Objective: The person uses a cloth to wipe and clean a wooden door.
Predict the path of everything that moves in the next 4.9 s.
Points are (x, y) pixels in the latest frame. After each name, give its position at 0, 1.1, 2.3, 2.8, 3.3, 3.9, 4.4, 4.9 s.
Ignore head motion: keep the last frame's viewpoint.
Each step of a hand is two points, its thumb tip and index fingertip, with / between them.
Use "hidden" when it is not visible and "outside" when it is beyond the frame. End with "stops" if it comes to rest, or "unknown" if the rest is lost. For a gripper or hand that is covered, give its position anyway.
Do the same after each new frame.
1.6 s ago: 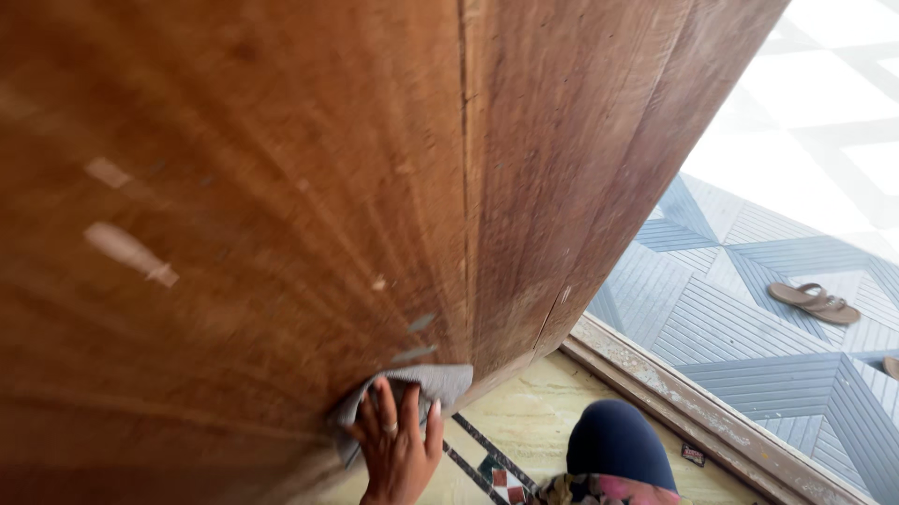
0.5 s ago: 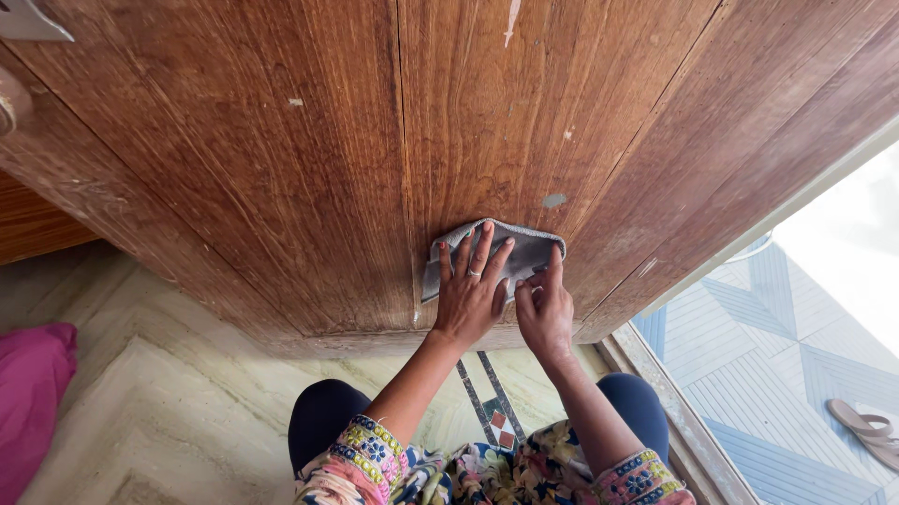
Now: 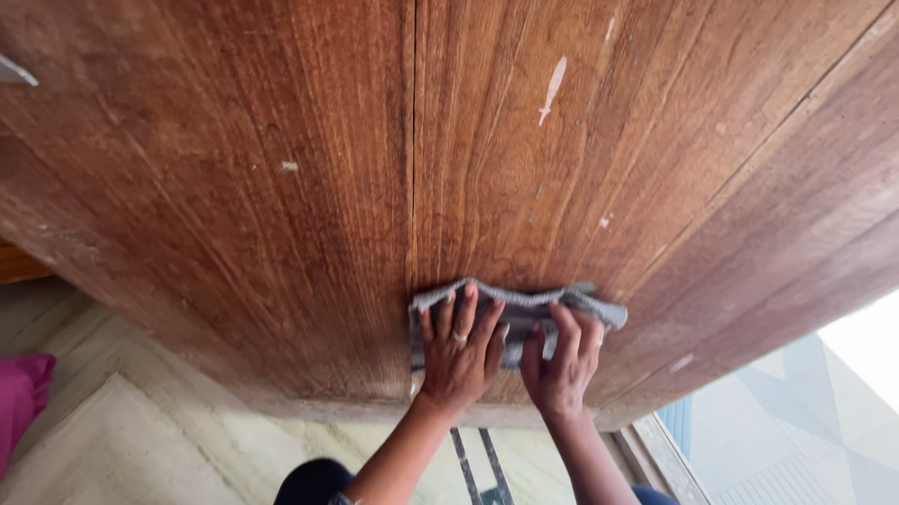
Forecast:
grey cloth: (514, 317) (542, 339) (547, 331) (552, 320) (529, 319) (544, 331) (536, 331) (515, 334)
left hand: (506, 335)/(499, 299) (530, 364)/(529, 332) (755, 188)/(840, 145) (538, 358)/(494, 319) (710, 319)/(752, 278) (551, 404)/(545, 389) (528, 376)/(515, 336) (528, 367)/(506, 321)
right hand: (540, 326)/(554, 305) (543, 355)/(564, 330) (544, 345)/(550, 305) (542, 336)/(556, 294) (542, 338)/(557, 296) (526, 332)/(570, 297) (520, 345)/(539, 312) (521, 349)/(543, 308)

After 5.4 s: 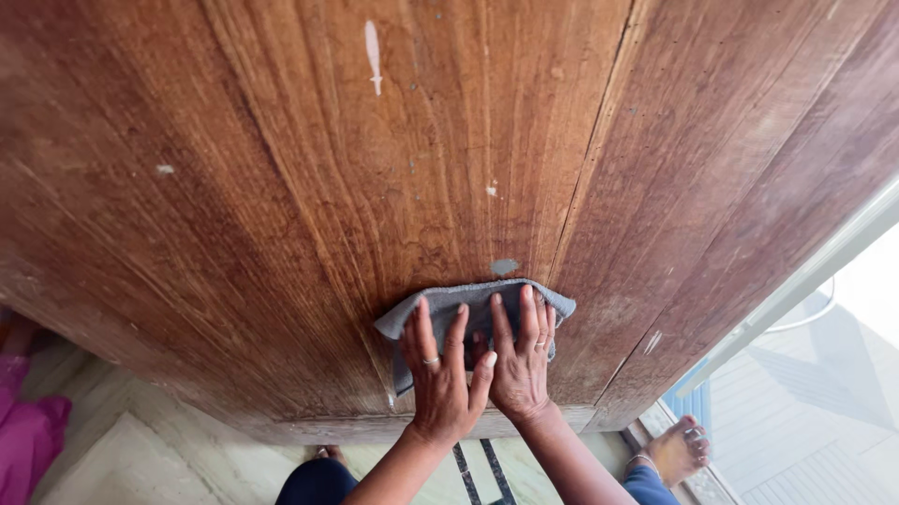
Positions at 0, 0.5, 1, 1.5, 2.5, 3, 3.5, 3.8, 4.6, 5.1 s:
grey cloth: (475, 317) (463, 329) (477, 319) (510, 295) (543, 305) (483, 346) (518, 327) (503, 328) (522, 325) (477, 327)
left hand: (486, 355)/(457, 308) (477, 355)/(450, 315) (489, 353)/(465, 307) (505, 340)/(480, 286) (538, 345)/(521, 289) (499, 371)/(473, 332) (521, 363)/(503, 311) (504, 366)/(485, 312) (524, 360)/(501, 305) (480, 353)/(462, 309)
right hand: (479, 335)/(497, 298) (479, 352)/(483, 314) (479, 339)/(487, 308) (512, 313)/(543, 276) (541, 320)/(574, 288) (481, 365)/(482, 334) (518, 348)/(528, 316) (495, 346)/(515, 312) (523, 339)/(537, 307) (476, 342)/(482, 312)

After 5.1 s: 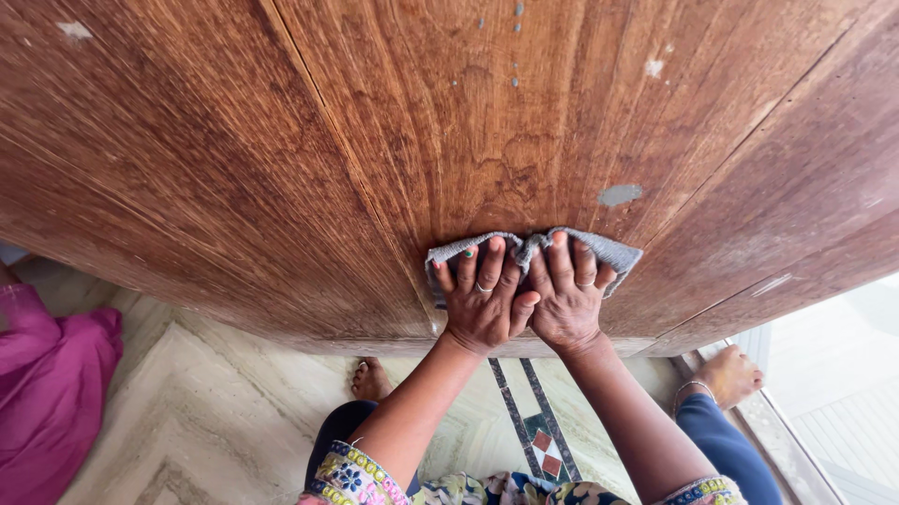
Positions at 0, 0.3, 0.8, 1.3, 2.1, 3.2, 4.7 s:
grey cloth: (530, 264) (548, 282) (650, 270) (536, 238) (562, 285) (539, 247) (600, 259)
left hand: (535, 296)/(514, 243) (565, 315)/(540, 271) (670, 315)/(661, 249) (530, 265)/(498, 206) (567, 310)/(551, 272) (543, 309)/(509, 262) (616, 315)/(597, 249)
right hand: (526, 281)/(536, 246) (551, 305)/(553, 272) (640, 282)/(675, 248) (535, 250)/(559, 207) (567, 312)/(568, 281) (522, 248)/(560, 207) (600, 274)/(621, 236)

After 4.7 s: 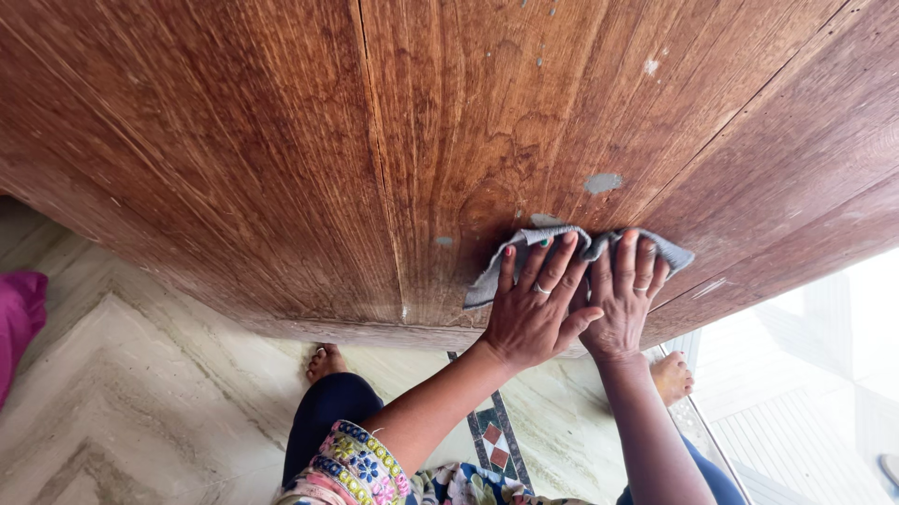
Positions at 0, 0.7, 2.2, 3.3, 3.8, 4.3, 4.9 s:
grey cloth: (582, 258) (519, 260) (639, 275) (475, 267) (546, 278) (562, 265) (533, 282)
left hand: (595, 311)/(581, 247) (521, 289)/(516, 246) (633, 323)/(629, 262) (477, 288)/(467, 251) (548, 312)/(554, 270) (562, 288)/(579, 250) (529, 308)/(538, 272)
right hand: (579, 273)/(601, 238) (516, 280)/(533, 243) (638, 274)/(666, 241) (492, 303)/(483, 266) (555, 317)/(564, 276) (563, 298)/(594, 256) (544, 313)/(550, 278)

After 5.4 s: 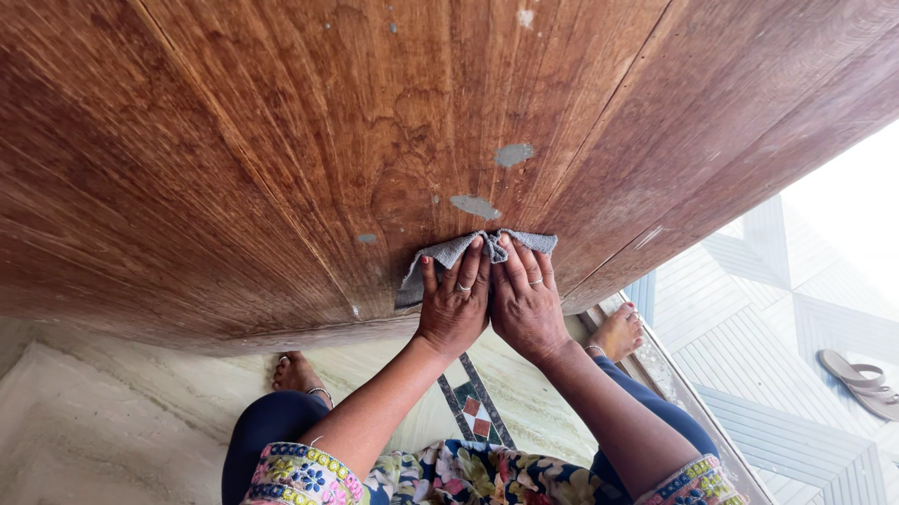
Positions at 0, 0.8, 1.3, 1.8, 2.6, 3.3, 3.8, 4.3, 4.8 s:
grey cloth: (480, 255) (480, 266) (478, 208) (449, 252) (466, 193) (506, 224) (497, 202) (431, 232) (457, 240)
left hand: (486, 284)/(483, 247) (484, 293)/(484, 256) (472, 241)/(458, 193) (458, 278)/(446, 236) (456, 225)/(452, 177) (498, 262)/(506, 215) (475, 231)/(480, 186) (455, 252)/(463, 218) (472, 255)/(493, 223)
right hand: (497, 291)/(497, 254) (490, 296)/(493, 260) (484, 233)/(516, 183) (461, 269)/(457, 239) (470, 218)/(491, 170) (515, 236)/(538, 192) (509, 229)/(540, 184) (459, 280)/(447, 245) (505, 253)/(513, 208)

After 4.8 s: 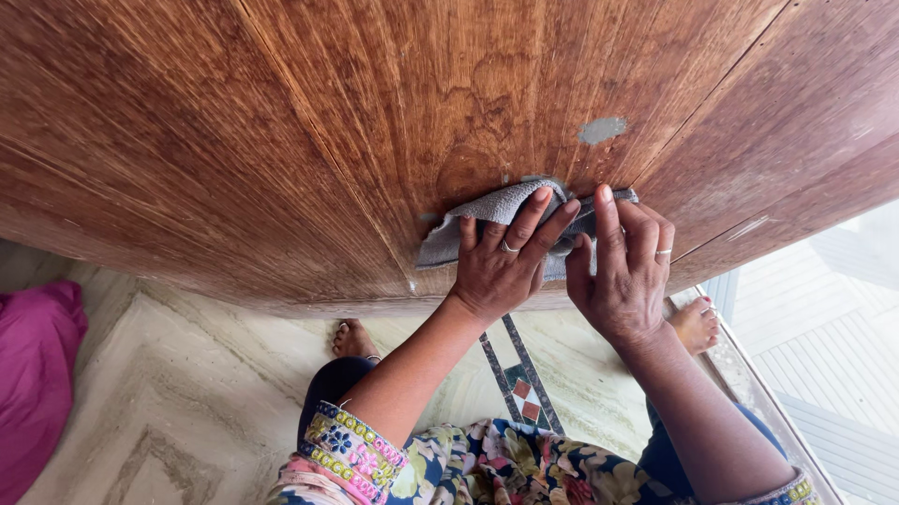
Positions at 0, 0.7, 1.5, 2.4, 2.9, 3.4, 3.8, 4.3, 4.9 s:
grey cloth: (531, 222) (528, 225) (543, 203) (531, 141) (458, 240) (435, 128) outside (691, 170) (555, 184)
left hand: (544, 238)/(571, 205) (541, 241)/(573, 212) (532, 230)/(520, 191) (503, 177)/(497, 112) (476, 271)/(464, 243) (454, 166)/(426, 109) (705, 27)/outside (660, 198)/(697, 152) (526, 221)/(498, 160)
right hand: (584, 238)/(602, 191) (581, 234)/(609, 186) (566, 234)/(599, 189) (551, 168)/(605, 104) (480, 260)/(464, 231) (469, 153)/(450, 95) (729, 34)/outside (697, 169)/(783, 139) (566, 207)/(609, 155)

